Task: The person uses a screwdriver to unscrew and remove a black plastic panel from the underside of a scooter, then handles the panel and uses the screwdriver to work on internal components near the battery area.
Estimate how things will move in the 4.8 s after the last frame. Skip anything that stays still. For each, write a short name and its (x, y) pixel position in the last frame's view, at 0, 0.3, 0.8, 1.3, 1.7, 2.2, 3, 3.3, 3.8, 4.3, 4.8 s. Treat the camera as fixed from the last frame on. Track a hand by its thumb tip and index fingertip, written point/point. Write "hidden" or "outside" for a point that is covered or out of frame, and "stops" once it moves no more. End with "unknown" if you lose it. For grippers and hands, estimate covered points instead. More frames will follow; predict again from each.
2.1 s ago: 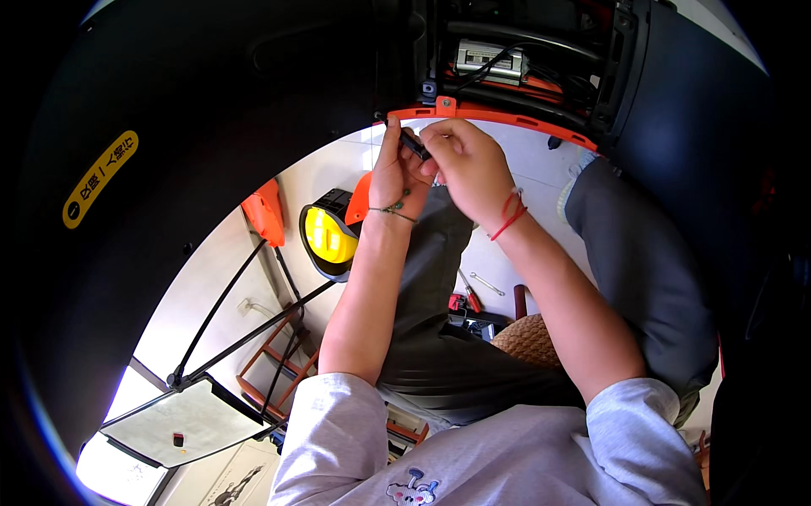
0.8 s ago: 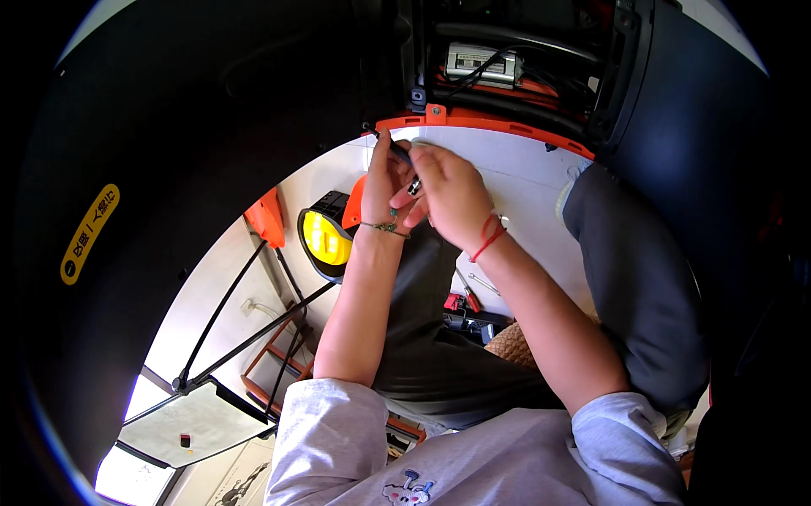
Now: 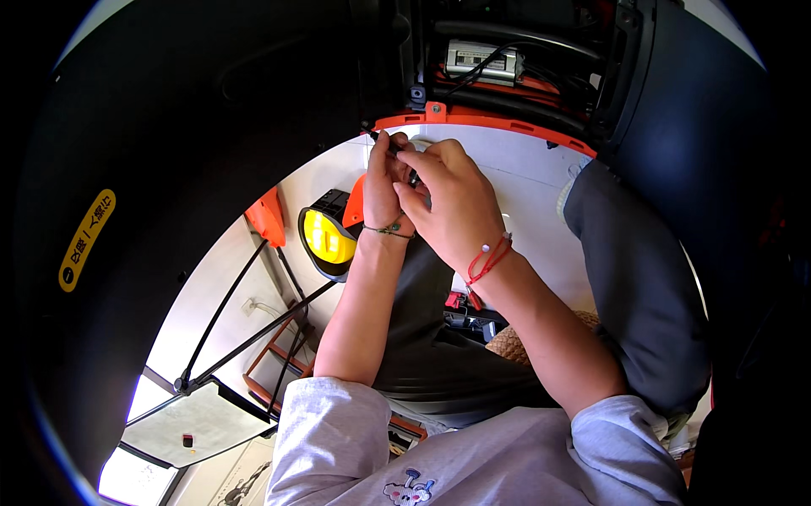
black L-shaped screwdriver with socket end: (398, 151) (396, 151) (396, 151) (391, 158) (386, 162) (395, 161) outside outside outside outside outside
left hand: (382, 137)/(401, 145) (386, 137)/(403, 148) (383, 138)/(403, 147) (374, 136)/(400, 138) (376, 135)/(391, 154) (377, 130)/(397, 146) (354, 56)/(372, 32) (356, 32)/(355, 13) (335, 22)/outside (336, 27)/(329, 6) (340, 30)/(330, 11)
right hand: (406, 185)/(408, 157) (408, 195)/(404, 159) (404, 193)/(408, 156) (392, 174)/(410, 160) (387, 184)/(403, 165) (391, 171)/(403, 162) unknown

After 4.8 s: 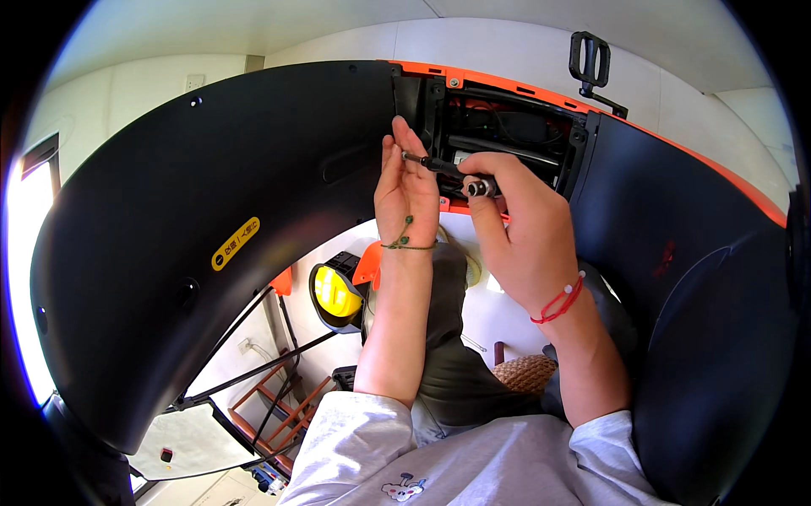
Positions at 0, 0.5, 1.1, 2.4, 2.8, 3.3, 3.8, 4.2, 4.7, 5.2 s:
black L-shaped screwdriver with socket end: (447, 170) (439, 158) (452, 77) (432, 75) (429, 74) (429, 66) (444, 74) (430, 70) (437, 76) (421, 76)
small silver screw: (404, 154) (406, 138) (412, 70) (404, 69) (393, 66) stops
left hand: (393, 153)/(387, 135) (398, 134)/(409, 113) (410, 72)/(415, 56) (415, 78)/(426, 57) (401, 68)/(421, 65) (418, 59)/(435, 65) (424, 68)/(443, 61) (419, 68)/(438, 66) (449, 145)/(453, 133) (455, 142)/(454, 131)
right hand: (477, 194)/(474, 171) (466, 183)/(464, 165) (469, 90)/(466, 77) (439, 81)/(448, 78) (425, 69)/(447, 71) (432, 75)/(457, 88) (463, 60)/(450, 72) (440, 65)/(447, 69) (450, 70)/(470, 72) (427, 56)/(432, 64)

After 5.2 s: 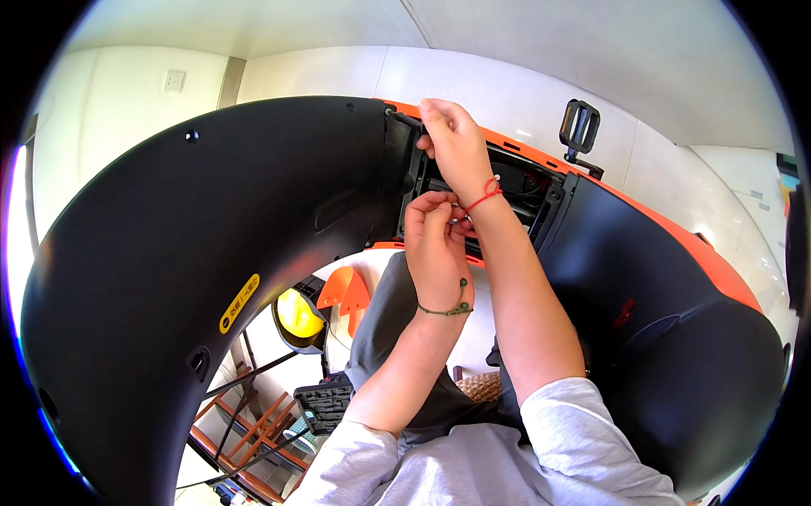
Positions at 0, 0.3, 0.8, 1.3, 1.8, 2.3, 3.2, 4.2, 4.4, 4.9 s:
black L-shaped screwdriver with socket end: (414, 124) (417, 118) (421, 117) (427, 113) (429, 119) (432, 121) (431, 115) (423, 117) (434, 127) (425, 112)
right hand: (425, 106)/(425, 110) (431, 115)/(434, 114) (440, 117)/(428, 107) (433, 110)/(425, 112) (446, 103)/(434, 114) (448, 114)/(447, 115) (465, 106)/(437, 110) (444, 110)/(438, 116) (467, 112)/(449, 118) (441, 113)/(442, 118)

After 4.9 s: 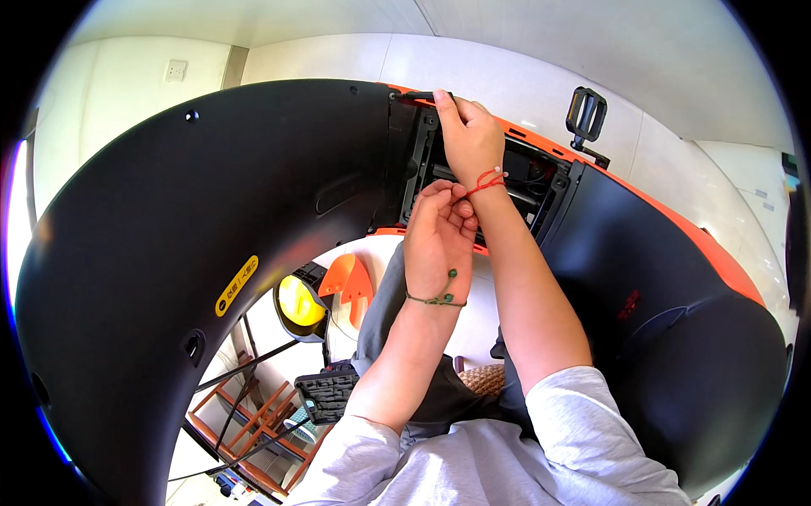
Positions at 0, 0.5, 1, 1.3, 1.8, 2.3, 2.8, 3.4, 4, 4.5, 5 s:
black L-shaped screwdriver with socket end: (426, 96) (413, 103) (429, 97) (431, 106) (421, 105) (435, 103) (429, 108) (414, 103) (417, 105) (470, 92) (431, 278)
left hand: (444, 194)/(449, 186) (446, 192)/(449, 187) (444, 192)/(447, 186) (437, 194)/(445, 186) (439, 195)/(445, 187) (442, 197)/(445, 190) (436, 194)/(440, 189) (439, 196)/(441, 190) (433, 199)/(434, 193) (413, 217)/(414, 205) (414, 392)/(416, 383)
right hand: (442, 96)/(444, 103) (427, 99)/(427, 99) (457, 86)/(431, 97) (449, 97)/(454, 96) (436, 97)/(437, 111) (468, 96)/(449, 96) (448, 101)/(437, 104) (424, 101)/(431, 113) (430, 100)/(423, 118) (472, 92)/(470, 106) (423, 291)/(435, 282)

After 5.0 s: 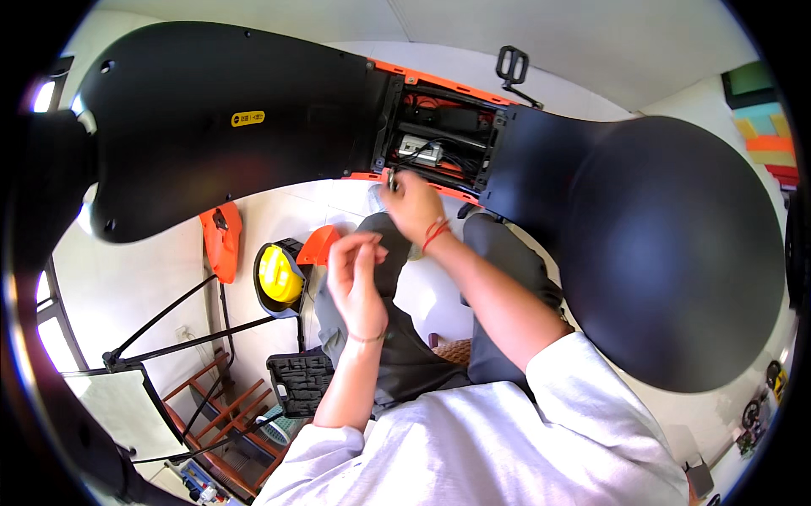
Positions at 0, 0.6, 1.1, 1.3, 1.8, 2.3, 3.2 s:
black L-shaped screwdriver with socket end: (392, 182) (458, 291) (455, 336) (586, 376) (675, 390) (693, 357) (698, 350)
black and orange electric scooter: (441, 142) (441, 142) (441, 142) (441, 142) (438, 142) (439, 137) (424, 139)
right hand: (384, 191)/(395, 190) (446, 297)/(455, 285) (452, 326)/(457, 322) (622, 349)/(603, 333) (696, 371)/(696, 362) (729, 342)/(721, 323) (727, 337)/(721, 311)

